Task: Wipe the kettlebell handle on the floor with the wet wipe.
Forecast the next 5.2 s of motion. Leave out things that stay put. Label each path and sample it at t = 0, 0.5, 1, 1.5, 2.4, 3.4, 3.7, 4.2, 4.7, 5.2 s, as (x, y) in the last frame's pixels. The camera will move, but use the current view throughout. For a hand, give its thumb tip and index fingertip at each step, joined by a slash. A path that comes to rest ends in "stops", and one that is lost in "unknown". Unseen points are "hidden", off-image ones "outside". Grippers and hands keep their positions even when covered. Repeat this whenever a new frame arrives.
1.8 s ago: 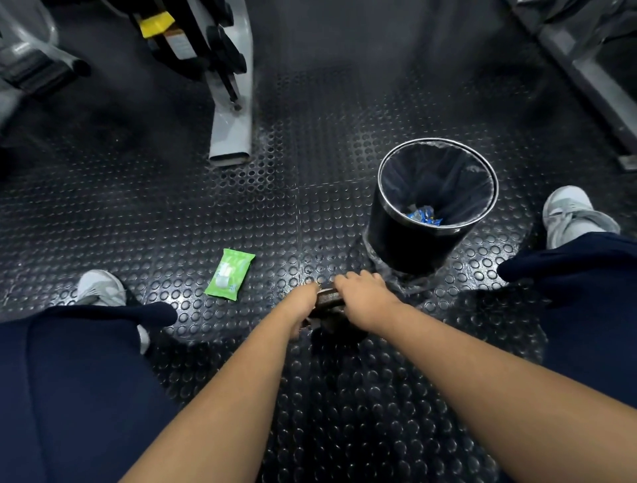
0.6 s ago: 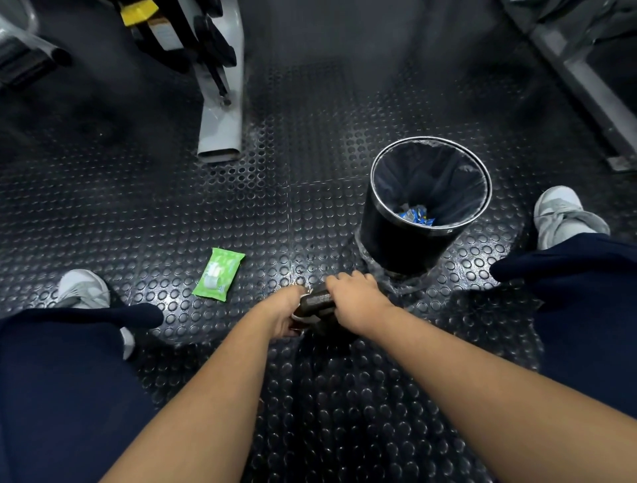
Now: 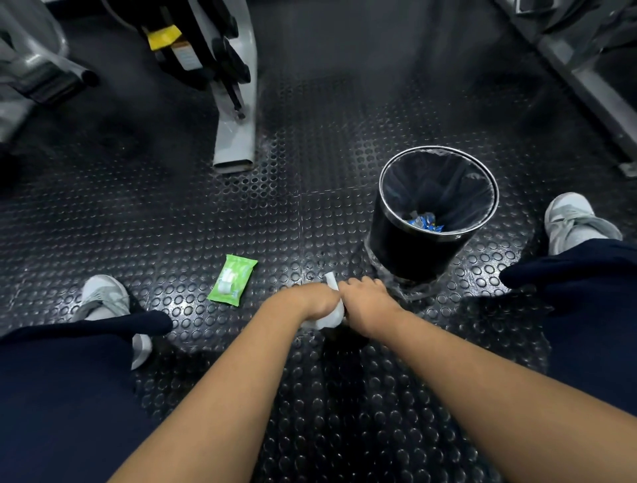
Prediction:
white wet wipe: (331, 310) (322, 314) (309, 325) (320, 312) (322, 313) (307, 321) (301, 324) (306, 325) (311, 316) (305, 321)
left hand: (325, 301)/(318, 307) (323, 293)/(314, 307) (330, 292)/(332, 309) (327, 284)/(323, 294) (325, 282)/(322, 308) (336, 303)/(336, 314) (319, 300)/(320, 317) (329, 294)/(333, 312) (316, 296)/(319, 306) (316, 301)/(321, 313)
right hand: (346, 308)/(342, 295) (351, 309)/(342, 293) (353, 307)/(343, 291) (348, 307)/(343, 288) (342, 318)/(338, 293) (330, 317)/(343, 295) stops

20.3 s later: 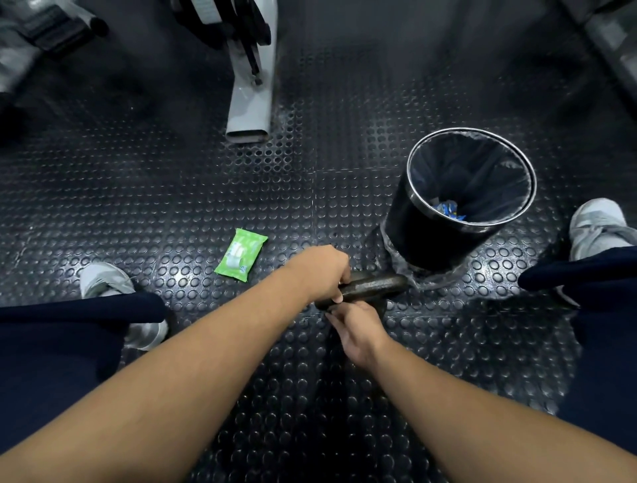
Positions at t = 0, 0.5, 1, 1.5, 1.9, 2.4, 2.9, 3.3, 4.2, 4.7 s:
left hand: (340, 297)/(343, 281) (338, 295)/(337, 283) (337, 296)/(335, 287) (335, 292)/(333, 286) (329, 282)/(335, 286) (331, 285)/(335, 285) (331, 288)/(334, 287) (334, 288)/(335, 286) (330, 285)/(334, 287) (329, 286)/(332, 287)
right hand: (330, 312)/(327, 298) (329, 317)/(327, 301) (326, 330)/(324, 316) (331, 336)/(326, 316) (332, 313)/(334, 306) (333, 319)/(330, 308) (326, 321)/(329, 317) (330, 332)/(330, 318) (338, 319)/(335, 308) (335, 320)/(325, 310)

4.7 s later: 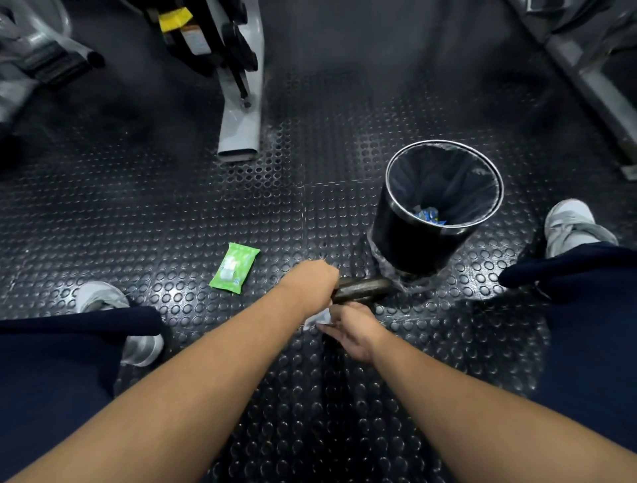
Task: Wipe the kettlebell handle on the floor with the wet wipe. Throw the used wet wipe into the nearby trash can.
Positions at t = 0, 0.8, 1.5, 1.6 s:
white wet wipe: (318, 319) (336, 294) (395, 226) (400, 208)
left hand: (317, 291)/(321, 293) (329, 281)/(333, 281) (369, 221)/(393, 216) (373, 217)/(402, 200)
right hand: (324, 324)/(315, 314) (348, 298)/(340, 291) (397, 208)/(386, 210) (405, 206)/(403, 196)

